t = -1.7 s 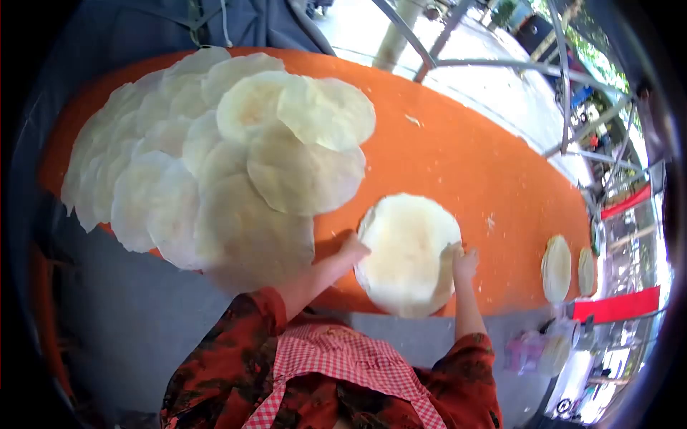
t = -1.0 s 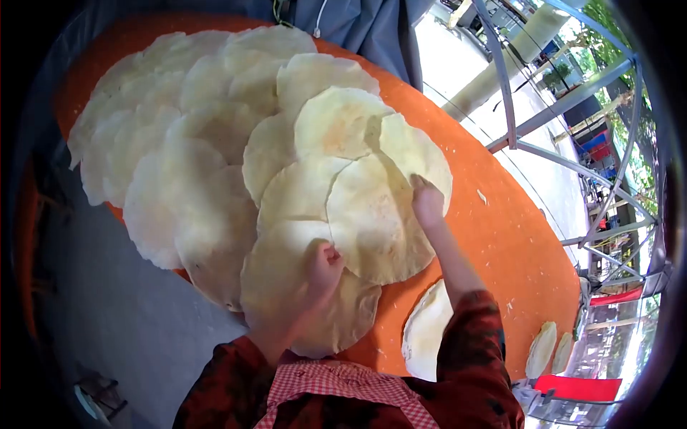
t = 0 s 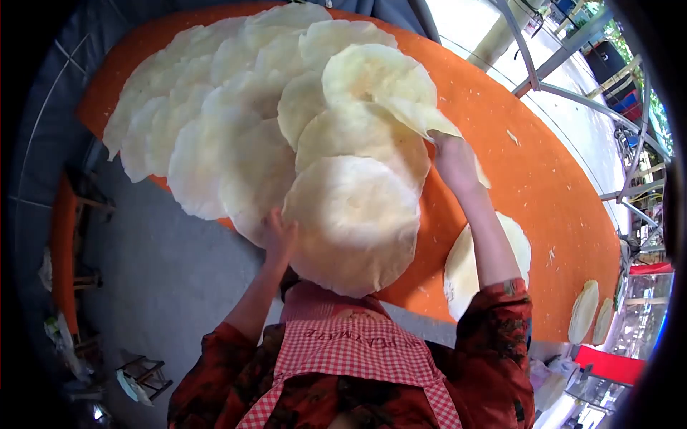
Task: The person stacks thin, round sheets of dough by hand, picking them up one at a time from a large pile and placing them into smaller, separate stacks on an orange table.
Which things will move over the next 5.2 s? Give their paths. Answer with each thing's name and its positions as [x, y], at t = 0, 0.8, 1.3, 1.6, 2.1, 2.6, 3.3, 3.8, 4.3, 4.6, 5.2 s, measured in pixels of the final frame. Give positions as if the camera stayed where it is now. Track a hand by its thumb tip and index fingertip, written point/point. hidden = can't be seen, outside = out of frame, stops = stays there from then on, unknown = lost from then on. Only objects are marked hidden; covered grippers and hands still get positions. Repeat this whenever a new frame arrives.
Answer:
round dough sheets (small bunch): [429, 127] [331, 226] [334, 99] [358, 154] [363, 145] [383, 8] [370, 72] [365, 78] [330, 128] [330, 130] [322, 112]
round dough sheet: [360, 137] [360, 137] [342, 168] hidden hidden hidden hidden hidden hidden hidden hidden
left hand: [292, 222]/[278, 208] [295, 251]/[297, 249] [298, 187]/[295, 177] [303, 185]/[303, 180] [312, 166]/[316, 164] [312, 95]/[311, 91] [331, 80]/[329, 86] [332, 101]/[329, 87] [283, 147]/[284, 136] [284, 148]/[282, 136] [294, 170]/[290, 135]
right hand: [437, 151]/[430, 137] [290, 265]/[298, 248] [366, 161]/[360, 155] [332, 197]/[332, 189] [333, 185]/[346, 176] [399, 38]/[393, 33] [342, 96]/[340, 92] [322, 108]/[335, 93] [384, 145]/[402, 148] [374, 142]/[405, 143] [329, 77]/[342, 70]

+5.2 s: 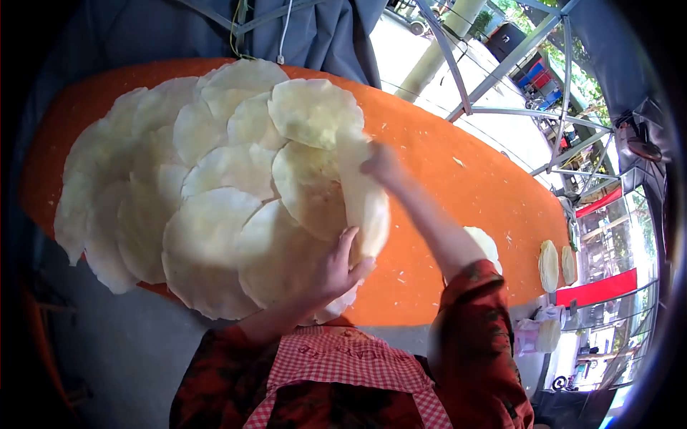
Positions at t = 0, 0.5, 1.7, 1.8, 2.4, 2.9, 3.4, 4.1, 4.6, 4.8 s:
round dough sheets (small bunch): [363, 198] [382, 234] [372, 249] [369, 249] [386, 257] [377, 253] [377, 258] [385, 302] [406, 285] [394, 261]
left hand: [360, 255]/[349, 227] [319, 250]/[339, 244] [327, 271]/[321, 257] [323, 270]/[316, 255] [345, 276]/[336, 261] [329, 293]/[347, 281] [401, 319]/[406, 312] [373, 349]/[364, 338] [386, 334]/[375, 313] [351, 288]/[344, 278]
right hand: [361, 165]/[365, 155] [422, 261]/[423, 248] [422, 249]/[415, 247] [418, 250]/[415, 250] [425, 258]/[423, 256] [412, 268]/[405, 267] [413, 274]/[403, 273] [435, 283]/[421, 285] [451, 267]/[441, 254] [434, 275]/[426, 268]

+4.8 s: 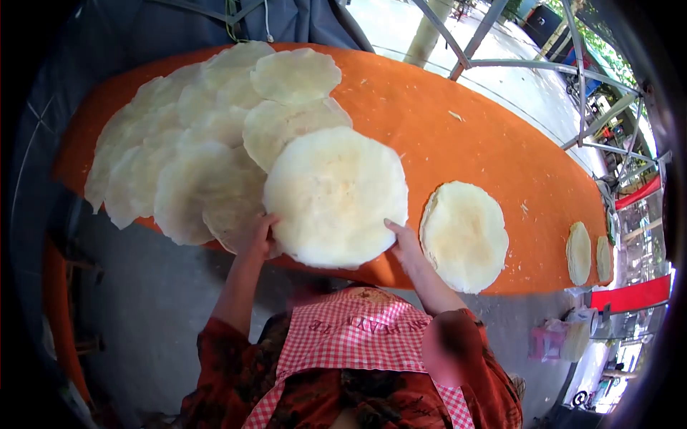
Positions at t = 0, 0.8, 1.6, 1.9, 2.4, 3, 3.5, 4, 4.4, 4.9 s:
round dough sheets (small bunch): [336, 197] [376, 201] [471, 238] [470, 237] [471, 224] stops
round dough sheets (small bunch): [295, 75] [295, 75] [295, 75] [295, 75] [295, 75] [295, 75] [295, 75] [291, 69] [293, 128] [287, 126]
left hand: [278, 217]/[280, 210] [312, 203]/[310, 188] [442, 225]/[437, 217] [447, 222]/[441, 206] [461, 238]/[472, 218] [428, 237]/[428, 217] [271, 183]/[261, 175] [271, 179]/[262, 170] [269, 183]/[262, 171] [261, 186]/[260, 172]
right hand: [388, 220]/[385, 215] [432, 206]/[433, 196] [501, 261]/[499, 256] [506, 259]/[509, 257] [496, 257]/[514, 243] [477, 259]/[486, 245] [299, 116]/[304, 102] [301, 80]/[291, 75] [285, 161]/[280, 148] [268, 168]/[271, 149]

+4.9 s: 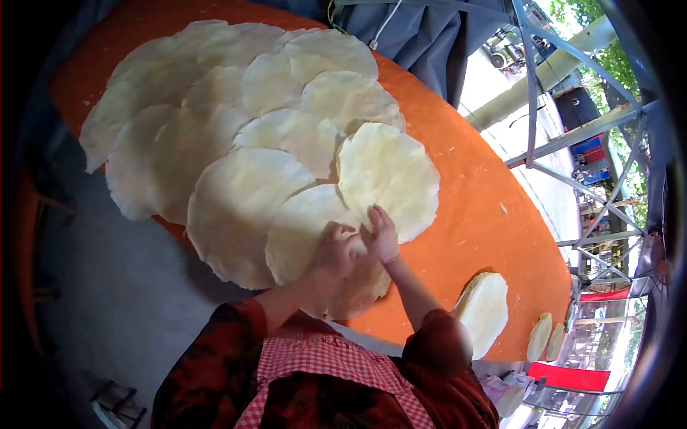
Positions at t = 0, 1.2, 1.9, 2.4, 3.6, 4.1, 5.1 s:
round dough sheets (small bunch): [389, 182] [347, 234] [250, 208] [266, 196] [291, 168] [307, 143] [359, 110]
round dough sheet: [242, 214] [242, 214] [219, 225] hidden hidden hidden hidden
left hand: [353, 250]/[356, 233] [280, 277]/[283, 269] [197, 251]/[203, 247] [198, 240]/[205, 239] [233, 166]/[241, 172] [232, 142]/[258, 153] [301, 108]/[296, 109]
right hand: [363, 229]/[373, 209] [336, 280]/[339, 272] [220, 249]/[219, 248] [242, 233]/[245, 230] [245, 225]/[258, 198] [306, 175]/[308, 165] [332, 143]/[339, 125]

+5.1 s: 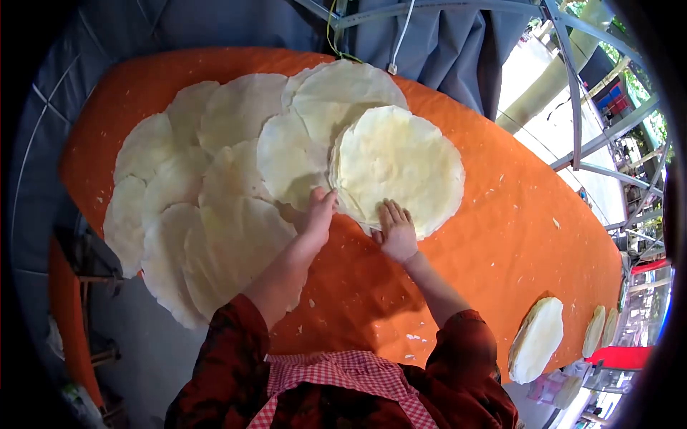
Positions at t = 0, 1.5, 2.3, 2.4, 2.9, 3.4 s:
round dough sheets (small bunch): [399, 172] [341, 94] [349, 98] [348, 92] [310, 142] [314, 144]
left hand: [334, 191]/[328, 188] [300, 123]/[305, 125] [279, 150]/[266, 143] [265, 173]/[253, 166] [275, 184]/[270, 178] [269, 167]/[275, 161]
right hand: [379, 228]/[382, 205] [325, 145]/[333, 122] [332, 135]/[330, 117] [343, 126]/[335, 116] [293, 192]/[290, 174] [295, 188]/[302, 174]

